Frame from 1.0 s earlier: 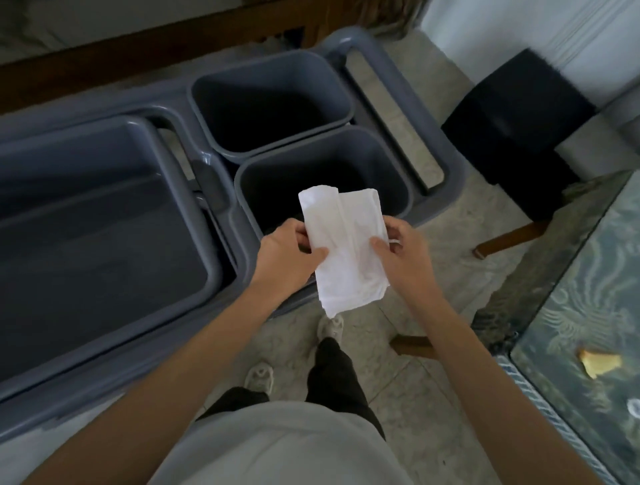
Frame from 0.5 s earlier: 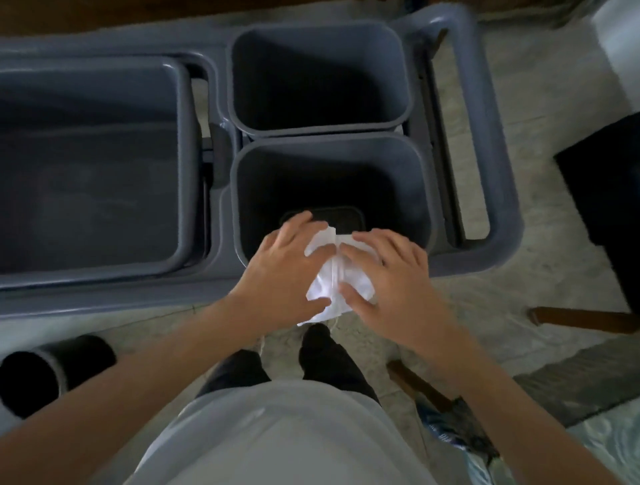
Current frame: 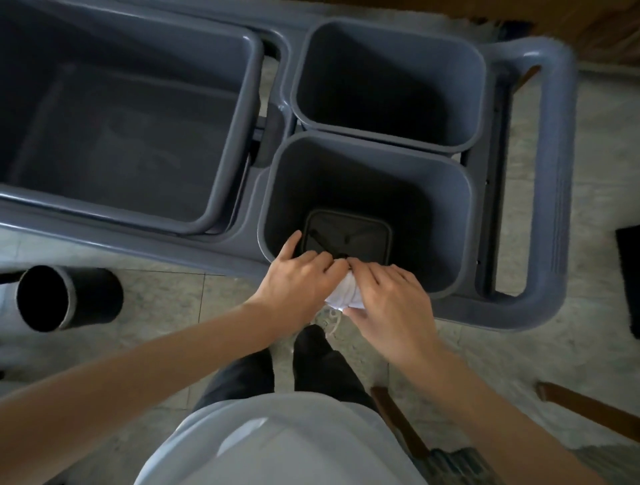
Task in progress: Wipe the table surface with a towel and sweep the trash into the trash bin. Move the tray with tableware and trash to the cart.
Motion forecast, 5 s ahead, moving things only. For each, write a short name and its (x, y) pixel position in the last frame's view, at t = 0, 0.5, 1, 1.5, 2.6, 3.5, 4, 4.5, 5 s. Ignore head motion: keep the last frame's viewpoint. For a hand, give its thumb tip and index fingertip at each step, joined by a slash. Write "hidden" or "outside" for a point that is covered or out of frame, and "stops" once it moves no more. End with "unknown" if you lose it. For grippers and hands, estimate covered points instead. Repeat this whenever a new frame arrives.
left hand: (316, 298)/(333, 272) (243, 350)/(206, 250) outside outside outside outside outside outside outside
right hand: (346, 311)/(354, 267) (226, 359)/(244, 240) outside outside outside outside outside outside outside

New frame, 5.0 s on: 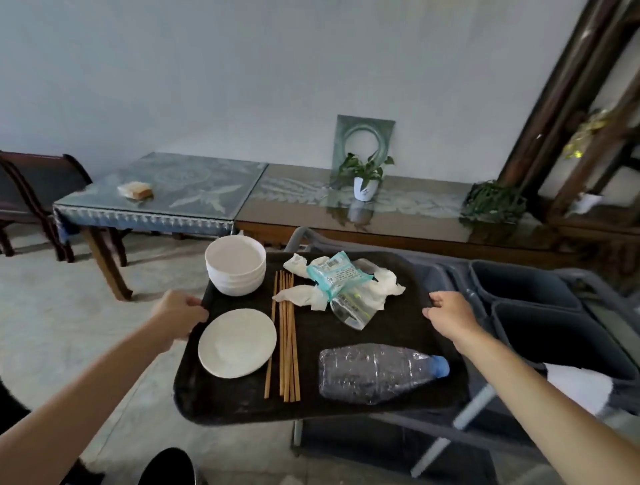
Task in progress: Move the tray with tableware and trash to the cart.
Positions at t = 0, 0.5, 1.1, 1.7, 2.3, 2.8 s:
black tray with tableware and trash: (320, 333) (371, 292) stops
left hand: (199, 321)/(206, 319) (293, 265)/(297, 265) (304, 263)/(303, 266) (306, 234)/(308, 261) stops
right hand: (428, 313)/(426, 306) (459, 284)/(464, 276) (446, 296)/(450, 292) (456, 268)/(444, 289) (464, 270)/(447, 294) (470, 262)/(449, 286)

